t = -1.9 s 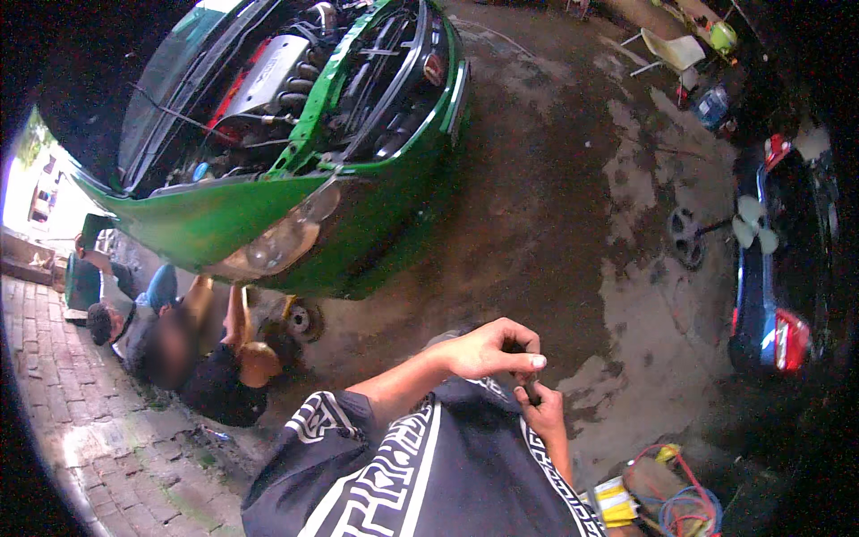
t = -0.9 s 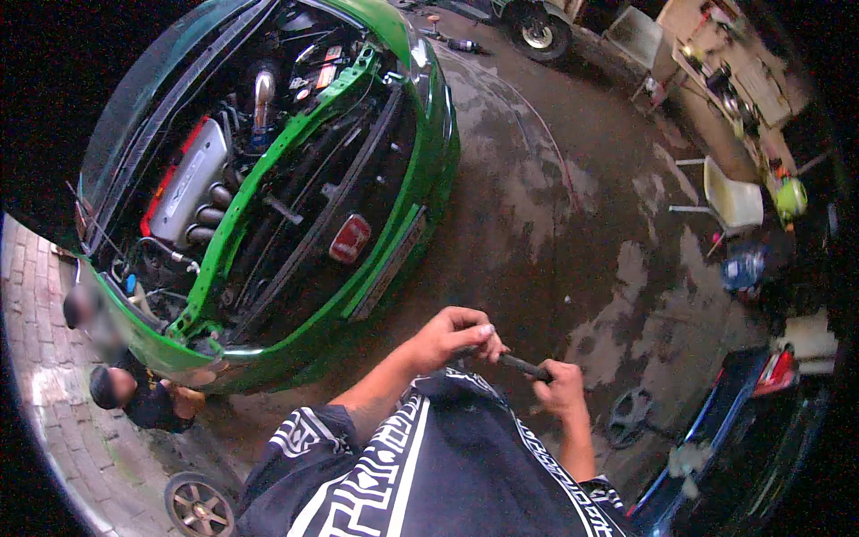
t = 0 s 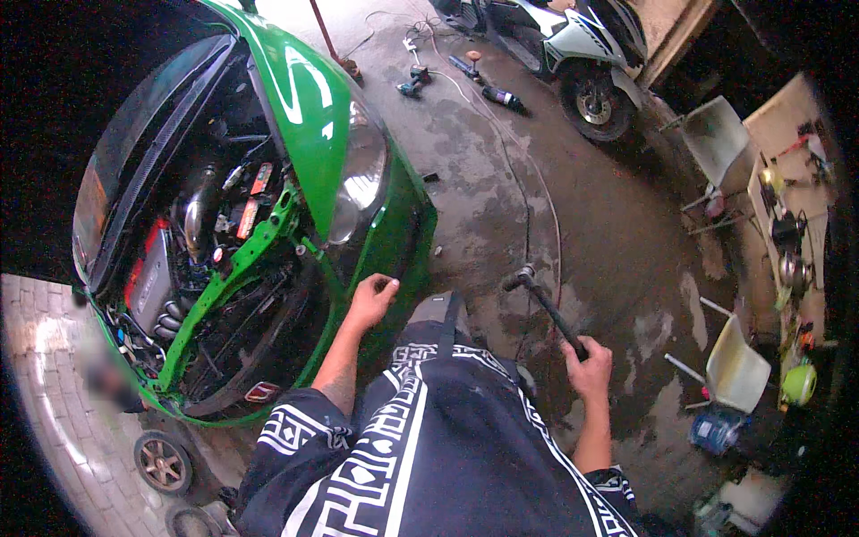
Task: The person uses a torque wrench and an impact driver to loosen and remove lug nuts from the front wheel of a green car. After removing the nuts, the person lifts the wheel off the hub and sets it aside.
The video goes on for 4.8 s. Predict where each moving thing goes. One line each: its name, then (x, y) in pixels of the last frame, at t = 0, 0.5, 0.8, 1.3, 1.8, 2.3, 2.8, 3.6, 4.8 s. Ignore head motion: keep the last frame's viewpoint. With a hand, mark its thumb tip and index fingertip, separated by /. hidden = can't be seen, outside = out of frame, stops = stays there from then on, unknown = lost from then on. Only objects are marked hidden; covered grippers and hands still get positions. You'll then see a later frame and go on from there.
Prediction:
long steel wrench bar: (554, 315) (534, 182) (517, 110) (447, 30) (390, 25) (362, 24) (338, 24) (342, 9) (348, 2)
lug nut socket: (511, 282) (477, 163) hidden hidden hidden hidden hidden hidden hidden
left hand: (396, 282)/(392, 285) (467, 146)/(475, 167) (481, 83)/(481, 104) (413, 36)/(417, 44) (366, 26)/(368, 31) (350, 2)/(346, 9) (331, 2)/(330, 9) outside outside
right hand: (561, 348)/(576, 343) (549, 193)/(558, 190) (530, 121)/(537, 119) (458, 31)/(459, 30) (408, 24)/(409, 25) (374, 36)/(371, 42) (345, 37)/(341, 38) (358, 25)/(355, 30) (358, 22)/(355, 27)

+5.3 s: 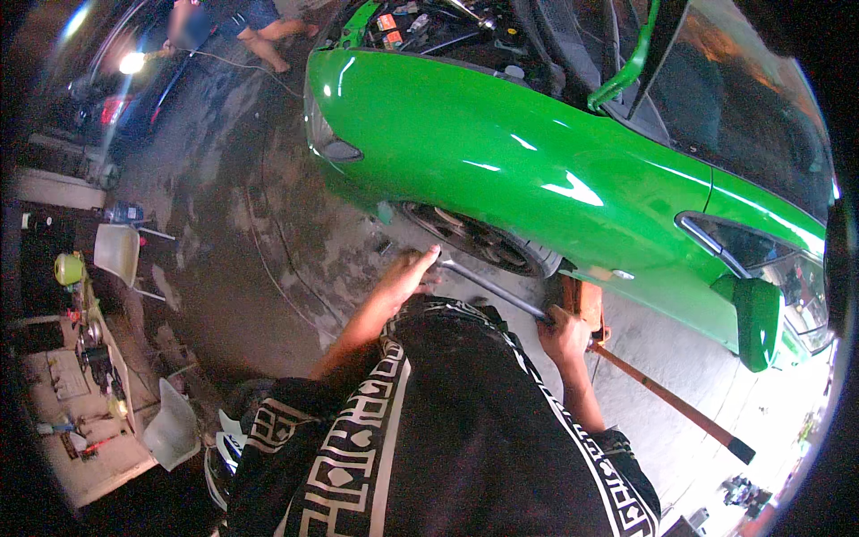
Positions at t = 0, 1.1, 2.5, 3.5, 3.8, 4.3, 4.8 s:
long steel wrench bar: (499, 291) (504, 286) (518, 280) (549, 289) (545, 292) (546, 306) (550, 312)
lug nut socket: hidden (467, 249) (475, 243) (541, 307) (537, 311) (537, 327) (539, 332)
left hand: (433, 248)/(438, 259) (470, 294)/(499, 214) (492, 273)/(480, 212) (546, 326)/(559, 272) (538, 326)/(545, 269) (534, 340)/(548, 284) (539, 346)/(551, 293)
right hand: (538, 318)/(552, 322) (518, 291)/(523, 288) (537, 291)/(540, 285) (533, 312)/(539, 286) (540, 311)/(543, 301) (546, 318)/(544, 307) (543, 326)/(540, 314)

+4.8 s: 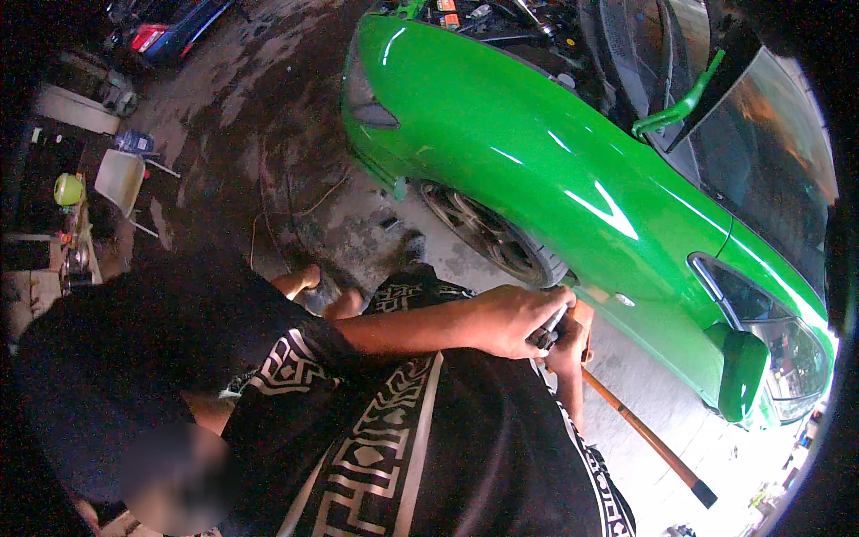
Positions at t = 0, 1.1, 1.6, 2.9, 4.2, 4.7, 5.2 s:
long steel wrench bar: (554, 321) (554, 310) (527, 294) (519, 292) (530, 289) (522, 275) (526, 273)
lug nut socket: (540, 338) (542, 296) (516, 253) hidden hidden (506, 228) (505, 229)
left hand: (541, 351)/(564, 301) (548, 321)/(561, 251) (529, 280)/(512, 276) (488, 238)/(485, 236) (494, 232)/(476, 225) (465, 322)/(462, 320) (463, 339)/(458, 342)
right hand: (541, 334)/(541, 321) (539, 324)/(544, 316) (536, 308)/(536, 308) (532, 321)/(534, 327) (544, 329)/(548, 326) (523, 309)/(529, 313) (534, 307)/(541, 307)

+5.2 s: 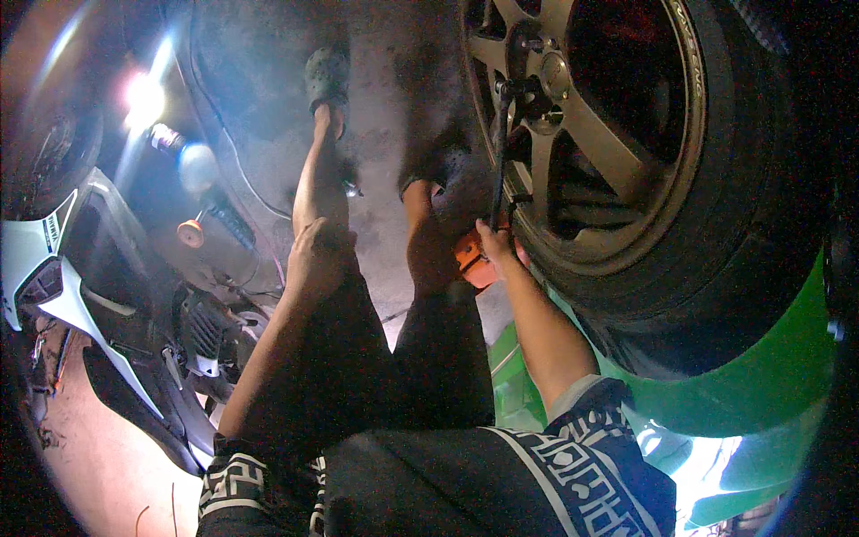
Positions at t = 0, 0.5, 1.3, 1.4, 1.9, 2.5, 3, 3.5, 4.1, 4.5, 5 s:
left hand: (343, 234)/(332, 228) (354, 219)/(338, 213) (449, 279)/(437, 240) (438, 281)/(425, 247) (345, 231)/(328, 217) (352, 225)/(333, 207) (350, 221)/(336, 208) (351, 221)/(338, 209) (356, 219)/(340, 206) (356, 218)/(339, 206) (362, 213)/(344, 206)

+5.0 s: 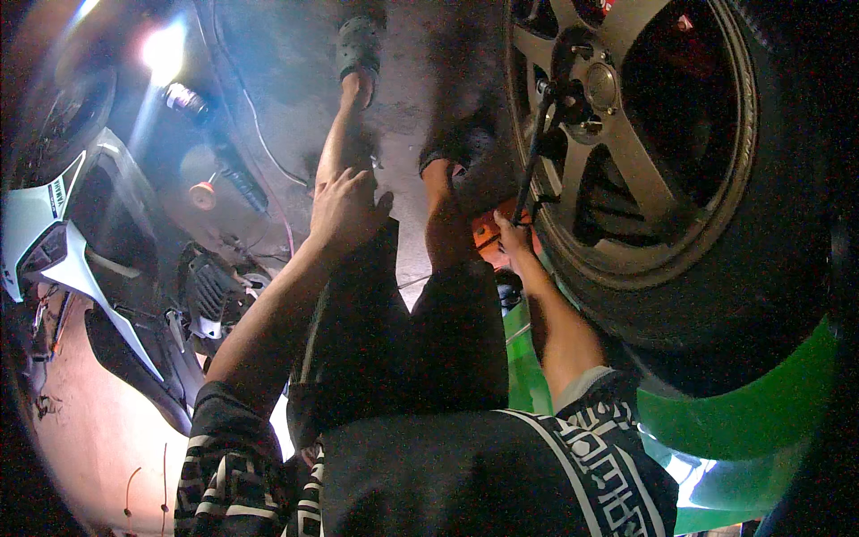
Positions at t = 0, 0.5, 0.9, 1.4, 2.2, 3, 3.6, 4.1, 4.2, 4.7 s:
long steel wrench bar: (530, 161) (535, 169) (535, 170) (552, 201) (532, 223) (511, 98) (515, 110) (525, 136) (528, 144) (540, 176)
left hand: (386, 193)/(367, 183) (518, 259)/(504, 247) (516, 272)/(501, 260) (506, 216)/(491, 209) (553, 93)/(542, 89) (584, 94)/(586, 50) (604, 85)/(602, 47) (600, 56)/(580, 9) (601, 54)/outside (587, 51)/(556, 20)
right hand: (493, 213)/(503, 217) (496, 223)/(505, 229) (498, 232)/(508, 243) (527, 282)/(536, 291) (517, 322)/(519, 309) (462, 128)/(472, 125) (476, 122)/(485, 122) (482, 130)/(488, 131) (483, 133)/(490, 134) (500, 234)/(507, 229)

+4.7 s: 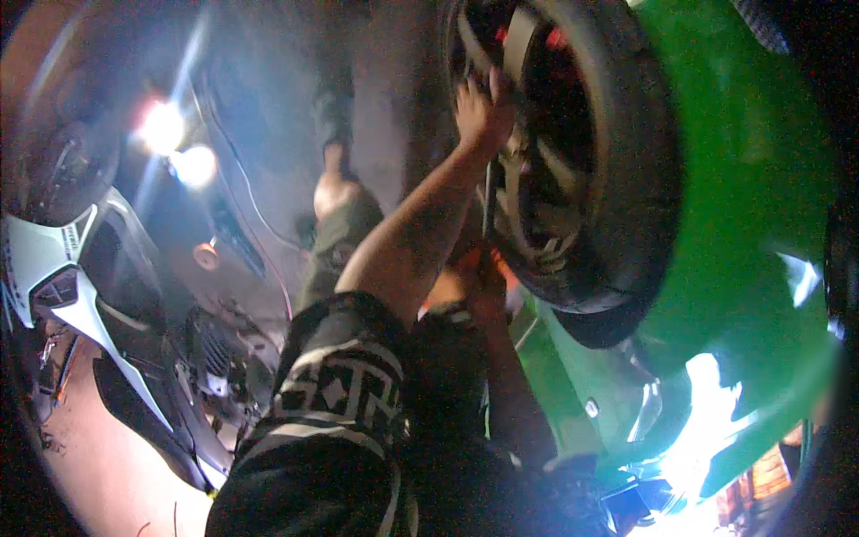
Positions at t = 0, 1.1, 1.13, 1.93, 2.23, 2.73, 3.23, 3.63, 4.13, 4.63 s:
long steel wrench bar: (490, 201) (485, 186) (486, 179) (489, 99) (489, 68) (469, 76) (413, 87) (367, 76) (355, 96) (282, 145)
left hand: (506, 88)/(479, 68) (410, 7)/outside (408, 17)/(407, 1) outside unknown
right hand: (468, 260)/(475, 256) (454, 251)/(461, 251) (454, 247)/(458, 253) (520, 42)/(500, 22) (496, 36)/(471, 26) (461, 61)/(453, 45) (373, 83)/(345, 83) (278, 81)/(267, 89) (267, 137)/(262, 141) (216, 208)/(209, 220)

